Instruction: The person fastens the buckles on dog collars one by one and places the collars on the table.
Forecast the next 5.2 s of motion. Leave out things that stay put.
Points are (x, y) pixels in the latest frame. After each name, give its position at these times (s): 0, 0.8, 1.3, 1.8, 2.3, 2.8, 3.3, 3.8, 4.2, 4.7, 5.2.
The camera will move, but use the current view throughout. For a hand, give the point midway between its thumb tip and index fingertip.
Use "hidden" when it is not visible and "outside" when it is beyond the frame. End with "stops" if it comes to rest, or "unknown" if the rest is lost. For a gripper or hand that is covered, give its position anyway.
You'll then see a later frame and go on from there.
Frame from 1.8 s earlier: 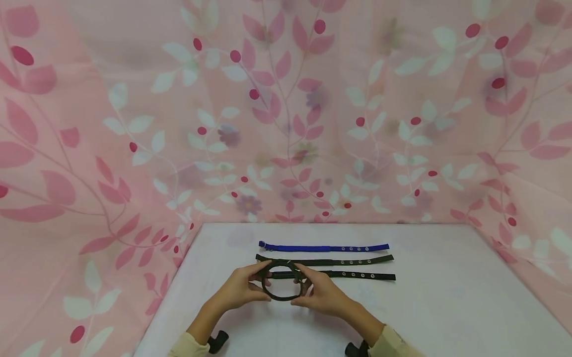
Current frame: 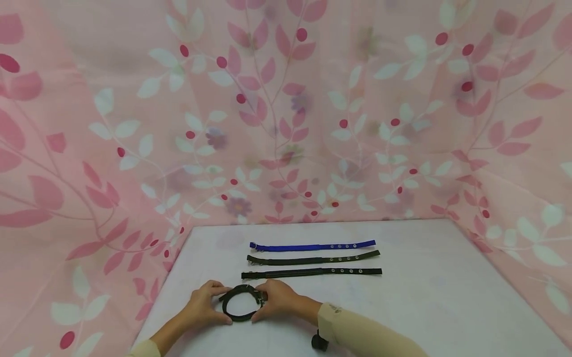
black dog collar: (312, 272) (312, 272) (312, 272) (312, 272) (312, 272) (307, 272) (305, 272) (302, 261) (306, 268) (303, 268) (303, 276)
left hand: (229, 308) (227, 297) (234, 283) (242, 273) (248, 270) (251, 275) (241, 279) (240, 256) (244, 248) (254, 251) (260, 248)
right hand: (249, 307) (261, 299) (292, 296) (324, 282) (348, 275) (359, 277) (361, 281) (361, 258) (363, 243) (347, 247) (336, 245)

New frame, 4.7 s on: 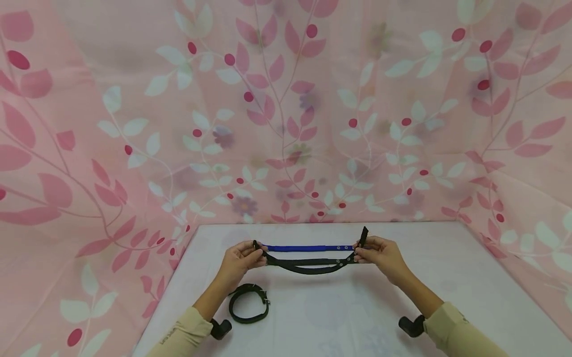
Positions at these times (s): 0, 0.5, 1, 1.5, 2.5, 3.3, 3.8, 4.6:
black dog collar: (311, 271) (311, 279) (311, 284) (310, 274) (310, 272) (305, 267) stops
left hand: (260, 251) (266, 248) (279, 242) (293, 239) (304, 249) (297, 242) (308, 251) (298, 242)
right hand: (355, 249) (343, 247) (323, 251) (313, 248) (305, 250) (312, 254) (306, 252) (304, 254)

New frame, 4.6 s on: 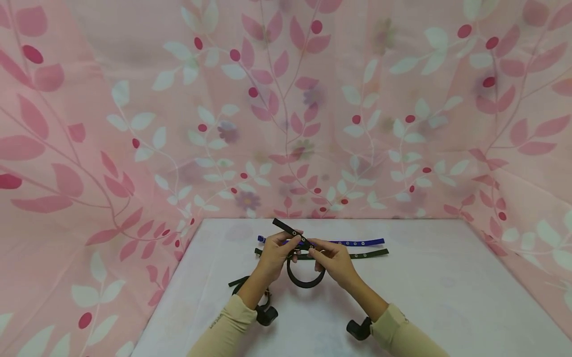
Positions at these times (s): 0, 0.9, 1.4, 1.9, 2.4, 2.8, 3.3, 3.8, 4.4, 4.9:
black dog collar: (306, 264) (306, 267) (308, 270) (304, 268) (302, 272) (297, 269) (293, 268) (292, 268) stops
left hand: (300, 237) (306, 241) (309, 255) (308, 260) (306, 261) (301, 254) (298, 250) stops
right hand: (306, 248) (305, 254) (312, 249) (320, 241) (322, 235) (322, 237) (321, 237) (319, 246) (311, 257) (310, 262)

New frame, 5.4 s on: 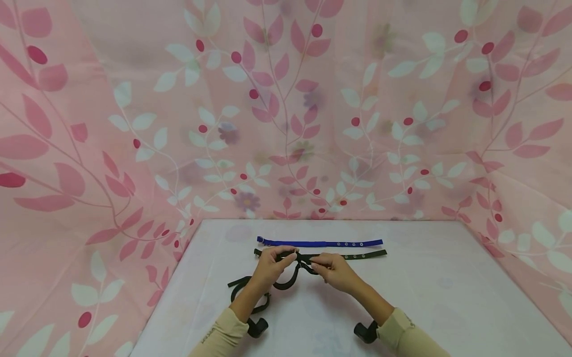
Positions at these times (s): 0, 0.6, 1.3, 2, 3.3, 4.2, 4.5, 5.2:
right hand: (308, 267) (305, 266) (305, 264) (303, 258) (297, 258) stops

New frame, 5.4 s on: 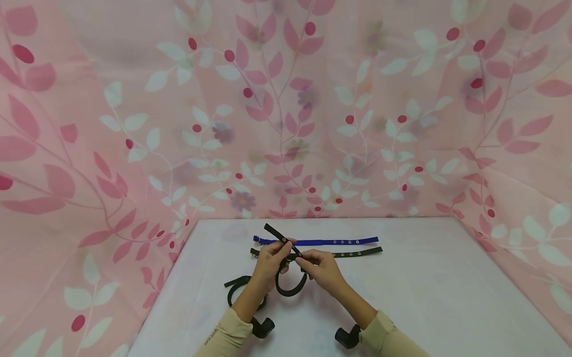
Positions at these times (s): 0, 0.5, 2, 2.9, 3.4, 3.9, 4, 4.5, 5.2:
left hand: (293, 245) (297, 249) (292, 253) (287, 251) (286, 254) (286, 257) (286, 258) (289, 261) (291, 262)
right hand: (295, 261) (295, 255) (310, 240) (307, 243) (304, 253) (302, 261) (302, 262) stops

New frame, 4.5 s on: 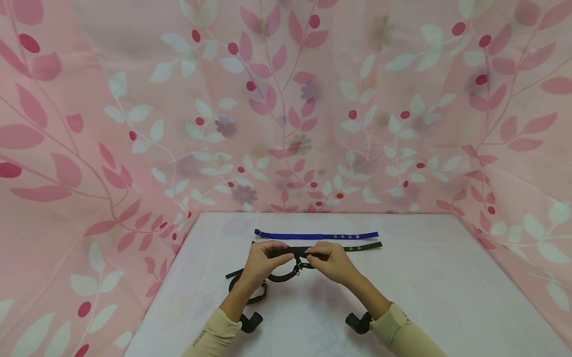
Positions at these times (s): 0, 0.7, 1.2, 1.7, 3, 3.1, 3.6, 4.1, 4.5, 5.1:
black dog collar: (284, 264) (286, 265) (285, 264) (286, 267) (285, 267) (288, 270) (292, 268) (294, 263) (298, 261) (300, 269)
left hand: (290, 254) (292, 256) (290, 254) (294, 257) (291, 254) (293, 254) (292, 250) (287, 241) (285, 243) (294, 256)
right hand: (305, 258) (305, 259) (303, 263) (300, 261) (297, 257) (294, 260) (293, 251) (296, 249) (300, 246) (301, 251)

